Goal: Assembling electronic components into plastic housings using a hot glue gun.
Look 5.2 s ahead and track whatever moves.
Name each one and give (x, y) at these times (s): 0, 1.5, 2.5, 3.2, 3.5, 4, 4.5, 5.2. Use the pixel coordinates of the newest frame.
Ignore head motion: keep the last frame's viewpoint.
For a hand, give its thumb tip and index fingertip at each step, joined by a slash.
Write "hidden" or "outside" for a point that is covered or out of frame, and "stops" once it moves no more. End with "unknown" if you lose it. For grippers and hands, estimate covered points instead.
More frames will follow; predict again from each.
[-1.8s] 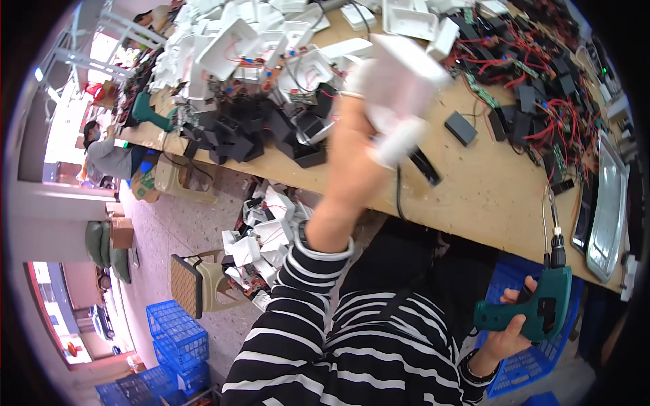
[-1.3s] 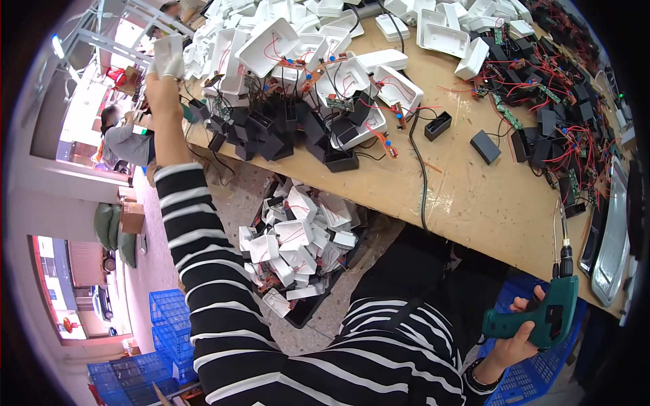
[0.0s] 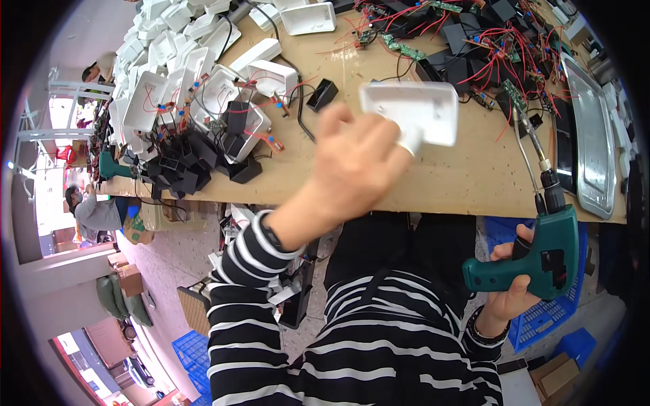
green soldering gun: (545, 259) (544, 279) (547, 274) (542, 249) (505, 220) (501, 206) (512, 229) (512, 232)
white plastic housing: (409, 112) (429, 153) stops
black box with circuit board and red wires: (322, 95) (322, 95) (313, 89) (319, 148) (340, 157) (342, 157) (344, 158) (348, 160)
left hand: (392, 152)/(405, 136) (388, 173)/(398, 163) (255, 61)/(255, 52) (398, 146)/(402, 132) (420, 187)/(425, 174) (419, 194)/(426, 184) (418, 191)/(425, 179) (425, 199)/(430, 187)
right hand: (525, 275)/(547, 225) (520, 300)/(548, 249) (524, 298)/(550, 241) (536, 282)/(532, 217) (521, 249)/(493, 188) (519, 235)/(488, 181) (459, 240)/(503, 203) (455, 238)/(490, 211)

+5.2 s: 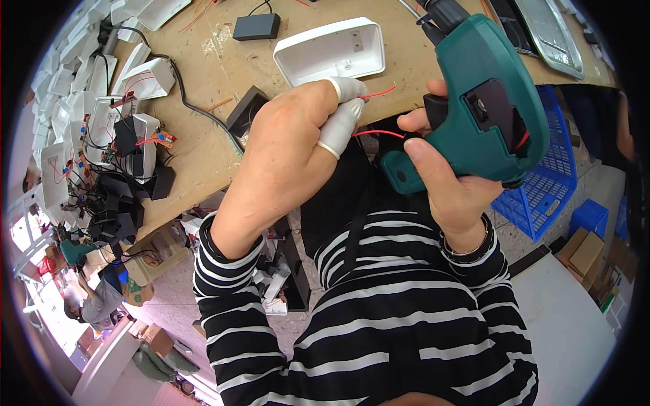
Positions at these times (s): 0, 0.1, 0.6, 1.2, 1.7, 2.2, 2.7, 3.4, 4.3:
green soldering gun: (485, 104) (489, 101) (478, 89) (480, 90) (473, 93) (485, 137) (493, 118) (499, 103) (467, 86)
left hand: (349, 108)/(351, 93) (350, 107)/(352, 92) (367, 129)/(368, 113) (364, 126)/(362, 115) (367, 127)/(362, 116) (364, 114)/(349, 115) (362, 131)/(363, 120) (341, 110)/(342, 98) (358, 126)/(356, 111)
right hand: (412, 141)/(442, 86) (412, 140)/(445, 83) (415, 128)/(437, 80) (417, 133)/(439, 83) (418, 124)/(432, 84) (404, 163)/(412, 107) (413, 137)/(432, 85) (440, 129)/(467, 85) (403, 127)/(414, 76)

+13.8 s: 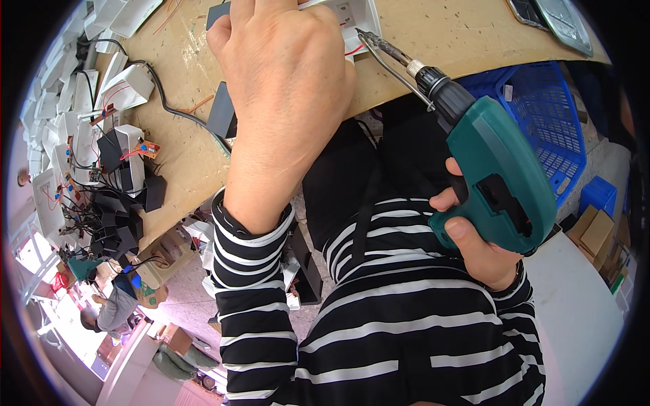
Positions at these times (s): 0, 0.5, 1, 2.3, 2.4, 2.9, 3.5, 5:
green soldering gun: (493, 167) (493, 164) (487, 151) (532, 176) (533, 175) (539, 166) (538, 167) (504, 187)
white plastic housing: (343, 22) (344, 22) (345, 22) (343, 24) (345, 23) (343, 23) (322, 29) (331, 23)
right hand: (443, 232)/(463, 159) (443, 228)/(462, 156) (441, 212)/(456, 146) (479, 230)/(509, 153) (481, 229)/(509, 152) (489, 214)/(516, 139) (489, 209)/(516, 140) (451, 239)/(463, 177)

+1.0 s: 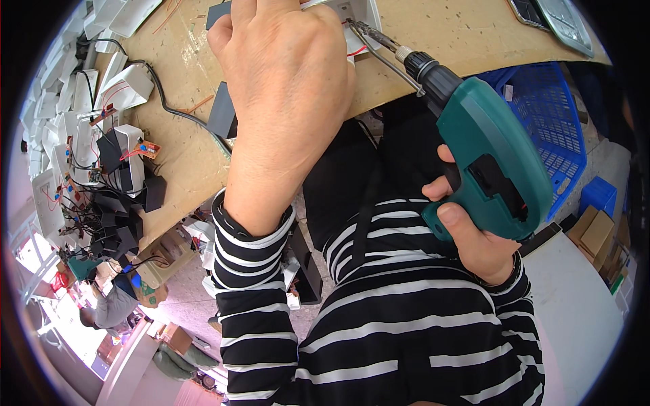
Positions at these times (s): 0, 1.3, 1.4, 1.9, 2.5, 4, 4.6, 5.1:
green soldering gun: (487, 152) (533, 177) (533, 177) (539, 168) (539, 168) (504, 188) (494, 174) (492, 154)
white plastic housing: (345, 22) (343, 24) (345, 24) (343, 23) (321, 29) (330, 23) (335, 22) (336, 18)
black box with circuit board and red wires: (223, 112) (221, 115) (222, 113) (220, 114) (215, 123) (221, 113) (227, 109) (226, 105)
left hand: (322, 39)/(320, 41) (329, 38)/(322, 39) (330, 37)/(322, 39) (333, 40)/(320, 32) (352, 85)/(340, 51) (333, 32)/(327, 19) (335, 29)/(324, 23) (361, 9)/(348, 3)
right hand: (441, 213)/(457, 147) (480, 232)/(509, 154) (481, 231)/(510, 153) (489, 216)/(517, 140) (490, 210)/(517, 141) (451, 240)/(463, 178) (442, 226)/(452, 165) (443, 207)/(451, 147)

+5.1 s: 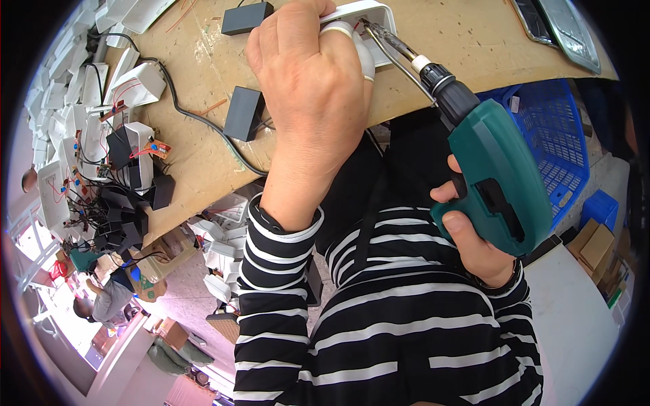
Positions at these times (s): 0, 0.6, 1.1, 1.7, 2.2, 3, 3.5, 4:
green soldering gun: (495, 171) (497, 165) (498, 165) (505, 170) (506, 170) (507, 170) (511, 181) (510, 177)
left hand: (378, 25)/(366, 19) (376, 21)/(363, 17) (347, 45)/(347, 33) (350, 43)/(346, 32) (352, 43)/(342, 34) (351, 42)/(337, 36) (348, 40)/(329, 32) (351, 37)/(340, 29)
right hand: (445, 219)/(456, 162) (454, 212)/(472, 157) (456, 210)/(474, 155) (461, 213)/(480, 161) (461, 212)/(476, 162) (461, 215)/(473, 162) (462, 224)/(473, 175) (463, 221)/(475, 170)

